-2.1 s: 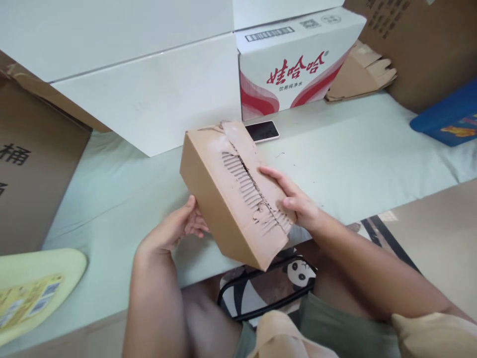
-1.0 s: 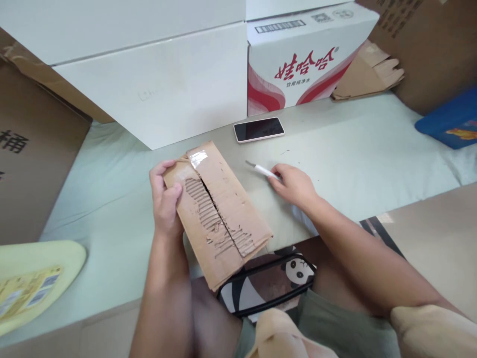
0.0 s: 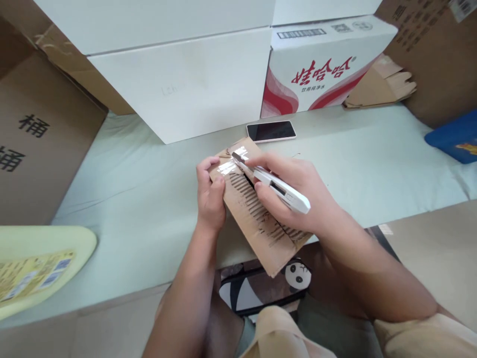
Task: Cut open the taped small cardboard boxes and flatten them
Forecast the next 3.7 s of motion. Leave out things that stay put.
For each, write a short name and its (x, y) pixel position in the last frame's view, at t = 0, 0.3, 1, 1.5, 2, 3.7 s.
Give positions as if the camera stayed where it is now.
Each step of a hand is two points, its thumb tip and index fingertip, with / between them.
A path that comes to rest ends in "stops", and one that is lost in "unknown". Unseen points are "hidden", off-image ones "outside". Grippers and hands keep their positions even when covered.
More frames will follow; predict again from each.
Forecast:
small cardboard box with torn corrugated patch: (257, 211) (257, 211) (256, 210) (257, 207) (253, 196) (263, 191)
white utility knife: (274, 185) (270, 190) (281, 192) (296, 183) (313, 175) hidden
left hand: (222, 176)/(217, 163) (223, 176)/(217, 163) (223, 176)/(218, 165) (223, 177)/(217, 166) (228, 171)/(209, 164) (236, 287)/(224, 242)
right hand: (259, 186)/(246, 174) (248, 189)/(238, 178) (259, 188)/(247, 183) (268, 179)/(258, 178) (294, 176)/(289, 162) (305, 185)/(292, 164)

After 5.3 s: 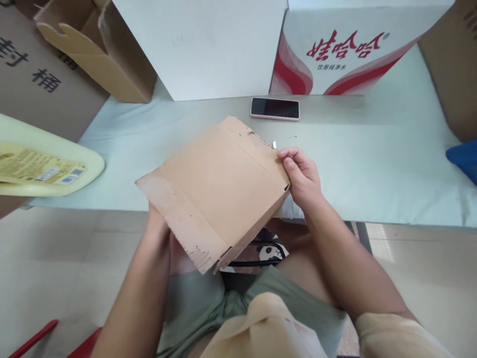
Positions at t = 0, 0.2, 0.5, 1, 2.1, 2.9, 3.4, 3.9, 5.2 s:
small cardboard box with torn corrugated patch: (216, 192) (213, 183) (202, 175) (212, 165) outside hidden hidden hidden hidden
white utility knife: (274, 146) (274, 146) (274, 146) (274, 146) (274, 146) (274, 146) (274, 146) (249, 130) (325, 131)
right hand: (281, 157)/(276, 160) (274, 162)/(275, 148) (277, 157)/(285, 147) (270, 170)/(266, 168) (466, 102)/outside (268, 124)/(269, 99) (252, 168)/(253, 160) (243, 170)/(244, 164) (287, 190)/(286, 153)

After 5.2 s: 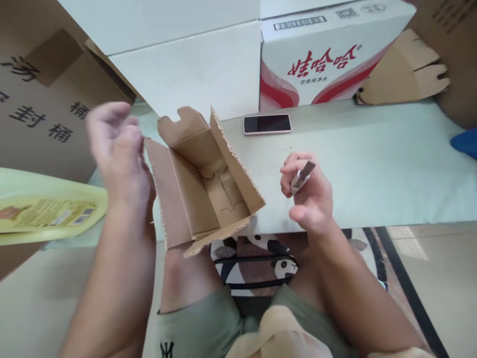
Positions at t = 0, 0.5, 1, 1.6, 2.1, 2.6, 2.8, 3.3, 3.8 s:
white utility knife: hidden hidden hidden (270, 190) hidden (310, 180) (307, 176) (319, 174) (345, 178)
small cardboard box with clear tape: hidden (236, 177) (235, 186) (203, 198) (227, 194) (248, 189) (250, 189) (245, 188) (249, 187)
right hand: (284, 217)/(280, 175) (262, 189)/(267, 175) (265, 207)/(251, 197) (245, 189)/(242, 195) (256, 187)/(246, 181) (266, 178)/(265, 180) (264, 181)/(268, 181) (268, 181)/(269, 179) (270, 174)/(271, 175)

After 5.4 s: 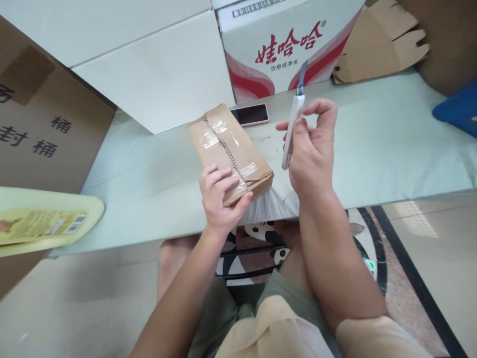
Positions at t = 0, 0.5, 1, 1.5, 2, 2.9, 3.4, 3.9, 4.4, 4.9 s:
white utility knife: (294, 119) (320, 124) (298, 114) (307, 113) (292, 123) (291, 139) (298, 154) (298, 168) (332, 164) (320, 145)
small cardboard box with clear tape: (231, 157) (228, 155) (225, 154) (227, 155) (224, 155) (221, 154) (222, 155) (221, 154) (222, 154) (215, 157)
left hand: (250, 194)/(237, 181) (251, 196)/(229, 188) (251, 196)/(230, 189) (253, 198)/(227, 184) (252, 200)/(229, 181) (253, 199)/(230, 184) (253, 200)/(229, 186) (253, 200)/(230, 186) (250, 199)/(226, 182) (219, 193)/(199, 176)
right hand: (292, 119)/(280, 116) (285, 117)/(295, 96) (239, 150)/(249, 151) (240, 151)/(248, 152) (234, 161)/(248, 165) (234, 164)/(244, 173) (239, 153)/(256, 174) (245, 155)/(245, 176) (298, 137)/(269, 168) (282, 121)/(278, 126)

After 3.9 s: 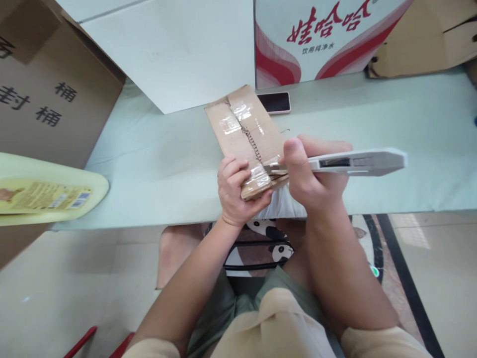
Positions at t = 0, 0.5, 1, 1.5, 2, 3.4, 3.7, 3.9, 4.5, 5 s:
white utility knife: (343, 163) (383, 163) (363, 141) (282, 168) (276, 168) (276, 181) stops
small cardboard box with clear tape: (246, 139) (248, 140) (240, 142) (203, 139) (189, 147) (216, 151) (218, 155) (222, 154) (189, 175) (208, 203)
left hand: (274, 194)/(253, 176) (271, 193)/(249, 171) (241, 183)/(220, 162) (138, 180)/(146, 179) (143, 175)/(151, 170) unknown
right hand: (290, 141)/(273, 167) (358, 125)/(305, 161) (337, 105)/(320, 113) (269, 170)/(272, 154) (277, 174)/(269, 156) (244, 184)/(248, 154) (263, 147)/(264, 158) (265, 147)/(264, 152) (256, 165)/(263, 172) (256, 165)/(259, 159)

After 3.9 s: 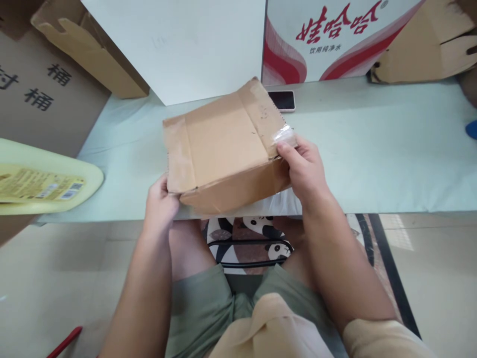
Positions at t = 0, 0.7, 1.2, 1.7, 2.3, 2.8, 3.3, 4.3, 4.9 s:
small cardboard box with clear tape: (227, 147) (194, 167) (209, 198) (237, 193) (222, 129) (209, 117) outside hidden hidden
left hand: (184, 183)/(178, 178) (135, 163)/(146, 165) (145, 175)/(152, 174) unknown
right hand: (274, 141)/(271, 148) (263, 159)/(268, 167) (263, 160)/(265, 155) (282, 139)/(271, 133) (306, 115)/(295, 129) (249, 138)/(261, 144) (474, 137)/(473, 154) (330, 107)/(334, 93) (99, 100)/(79, 92)

